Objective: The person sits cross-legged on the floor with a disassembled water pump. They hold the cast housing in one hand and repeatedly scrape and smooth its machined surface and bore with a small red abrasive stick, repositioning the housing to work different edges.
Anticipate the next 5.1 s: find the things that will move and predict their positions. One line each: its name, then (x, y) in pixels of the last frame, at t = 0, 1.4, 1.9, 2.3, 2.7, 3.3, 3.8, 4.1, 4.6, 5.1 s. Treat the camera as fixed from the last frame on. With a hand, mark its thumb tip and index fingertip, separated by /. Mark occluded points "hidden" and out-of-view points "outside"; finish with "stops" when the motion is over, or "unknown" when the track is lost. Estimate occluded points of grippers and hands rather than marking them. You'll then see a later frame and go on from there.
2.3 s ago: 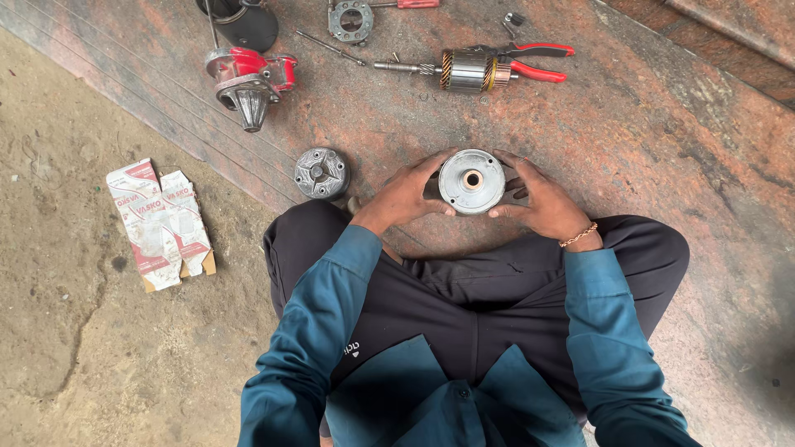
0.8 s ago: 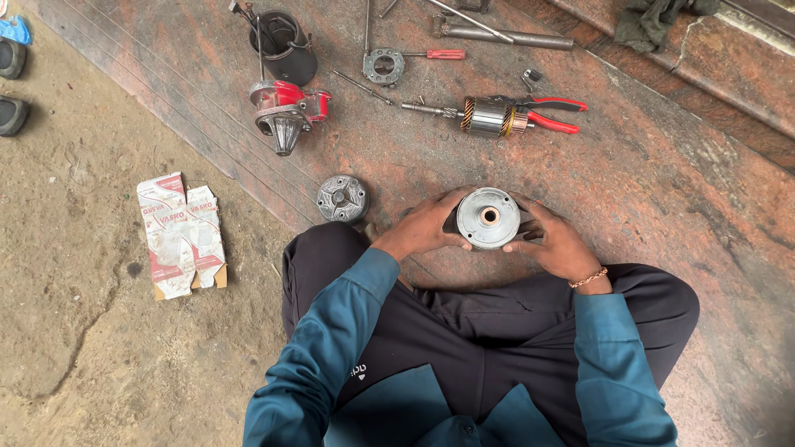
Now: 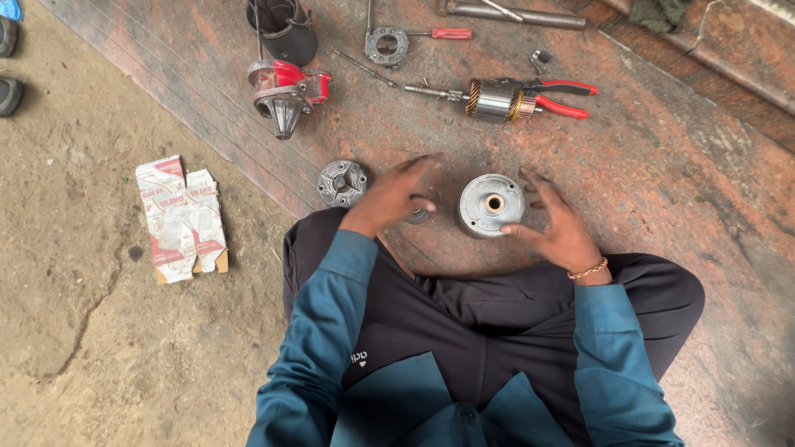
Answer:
round silver end cover with bronze bushing: (492, 205) (574, 165) stops
hollow steel cylinder: (482, 228) (482, 228) (482, 212) (487, 208) stops
small dark pinion gear: (416, 212) (417, 193) stops
left hand: (439, 212)/(445, 149) (423, 214)/(432, 175) (436, 202)/(427, 164) (428, 207)/(426, 168) (429, 200)/(426, 170) (429, 193)/(424, 171) (436, 198)/(427, 169) (436, 195)/(421, 169) (437, 180)/(424, 163) (310, 108)/(288, 105)
right hand: (503, 233)/(524, 173) (579, 145)/(589, 125) (499, 182)/(500, 170) (496, 189)/(499, 173) (496, 193)/(513, 183) (591, 173)/(566, 199) (538, 286)/(543, 273) (498, 322)/(504, 315) (494, 288)/(492, 275) (496, 266)/(506, 262)

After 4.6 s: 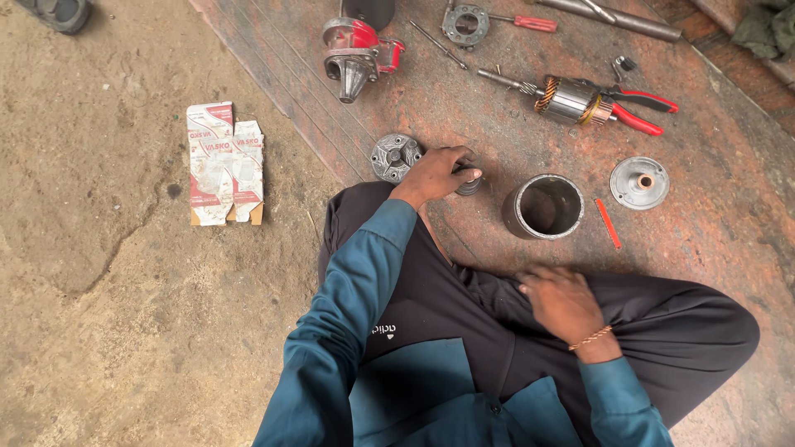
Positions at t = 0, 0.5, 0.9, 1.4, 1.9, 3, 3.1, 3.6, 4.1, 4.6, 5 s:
red and silver cast housing: (358, 57) (358, 57) (357, 55) (362, 56) (376, 74) (526, 161) (527, 160) (543, 160) (541, 169) (546, 165) (551, 162)
hollow steel cylinder: (545, 207) (545, 207) (544, 209) (527, 177) (531, 210) stops
thin red abrasive stick: (607, 222) (607, 222) (607, 222) (607, 222) (607, 222) (607, 222) (607, 222) (595, 211) (588, 214) (599, 201) (598, 196)
left hand: (492, 171)/(480, 152) (382, 74)/(359, 68) (363, 58)/(317, 60) (375, 60)/(360, 57) (382, 86)/(370, 84) (501, 199)/(495, 167) (505, 199)/(499, 166) (537, 199)/(530, 162) (531, 220)/(522, 162) (533, 216)/(520, 174) (557, 194)/(537, 154)
right hand: (524, 289)/(524, 277) (531, 269)/(542, 267) (545, 243)/(571, 220) (525, 198)/(544, 173) (496, 199)/(530, 154) (713, 191)/(712, 186) (717, 188)/(712, 183) (592, 202)/(608, 199) (576, 221)/(604, 209) (587, 203)/(594, 201) (591, 196)/(603, 188)

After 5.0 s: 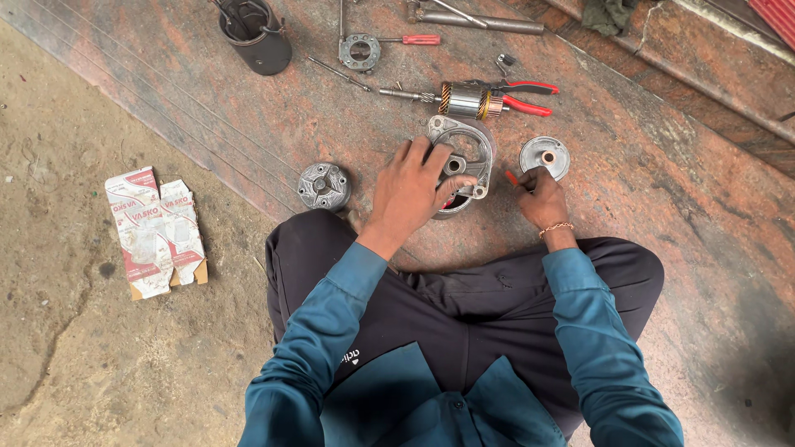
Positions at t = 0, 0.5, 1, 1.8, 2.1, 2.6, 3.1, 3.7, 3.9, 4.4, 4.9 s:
thin red abrasive stick: (512, 179) (517, 167) (524, 148) (477, 175) (474, 176) (474, 170) (471, 181) (473, 174) (484, 163) (476, 175) (483, 174)
left hand: (472, 186)/(446, 154) (480, 204)/(451, 124) (486, 190)/(460, 125) (490, 189)/(448, 127) (485, 191)/(433, 130) (480, 194)/(451, 115) (478, 196)/(467, 135) (477, 190)/(466, 147) (474, 191)/(465, 152) (477, 195)/(467, 155) (475, 192)/(463, 160)
right hand: (510, 180)/(518, 171) (515, 171)/(523, 159) (530, 158)/(529, 148) (491, 190)/(492, 161) (479, 191)/(492, 153) (485, 192)/(490, 158) (482, 195)/(491, 160) (480, 186)/(492, 151) (490, 185)/(502, 150) (481, 192)/(490, 160) (488, 189)/(500, 156)

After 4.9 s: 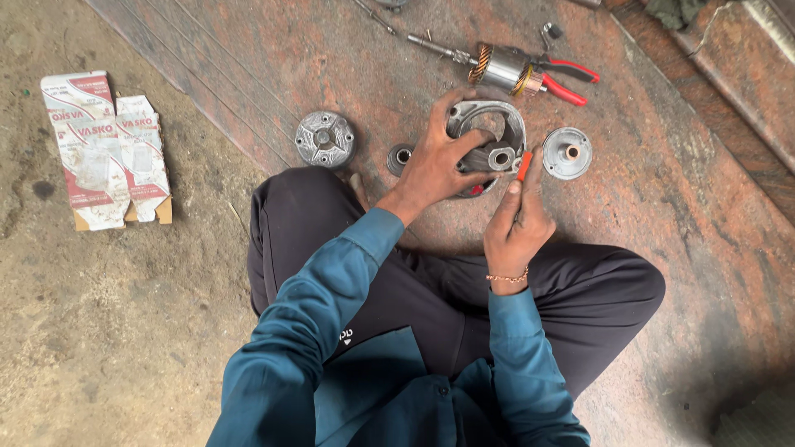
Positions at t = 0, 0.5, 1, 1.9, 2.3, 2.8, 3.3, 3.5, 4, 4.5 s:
thin red abrasive stick: (523, 166) (512, 174) (514, 169) (516, 170) (508, 179) stops
right hand: (515, 180)/(537, 147) (507, 190)/(526, 157) (511, 188)/(527, 157) (511, 192)/(527, 159) (508, 195)/(522, 160) stops

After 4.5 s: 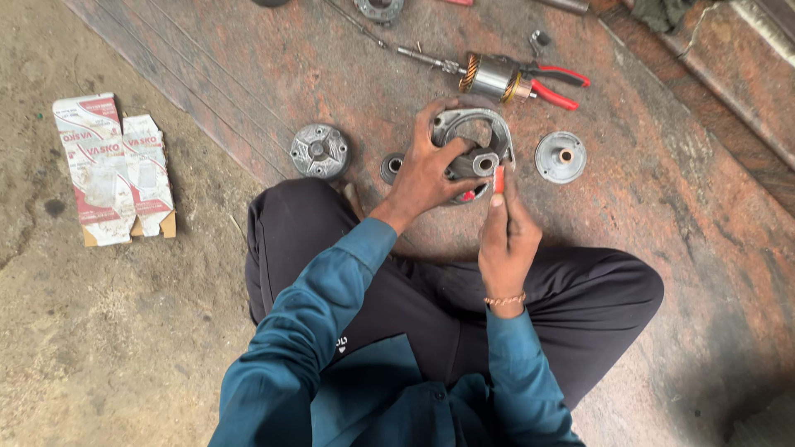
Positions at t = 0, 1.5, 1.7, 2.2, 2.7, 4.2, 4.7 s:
right hand: (497, 197)/(510, 164) (501, 201)/(516, 171) (499, 203)/(507, 176) (492, 203)/(491, 193) (495, 201)/(482, 188) stops

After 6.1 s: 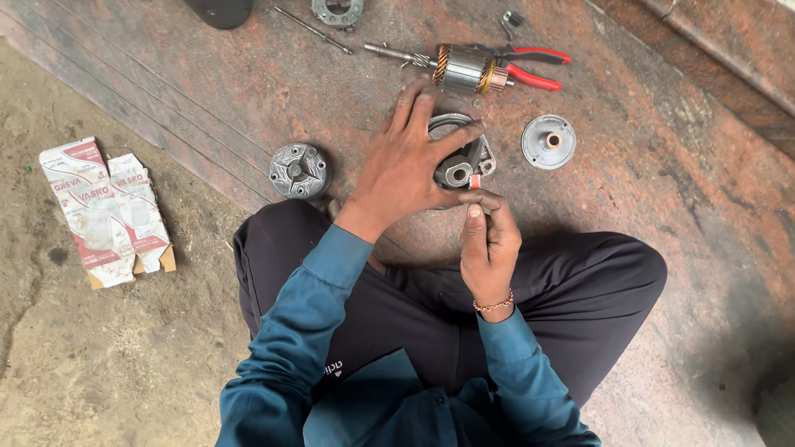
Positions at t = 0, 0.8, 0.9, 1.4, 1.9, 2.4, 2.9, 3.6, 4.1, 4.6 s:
left hand: (475, 200)/(481, 126) (486, 187)/(480, 124) (487, 189)/(479, 124) (480, 181)/(481, 123) (487, 186)/(479, 124) stops

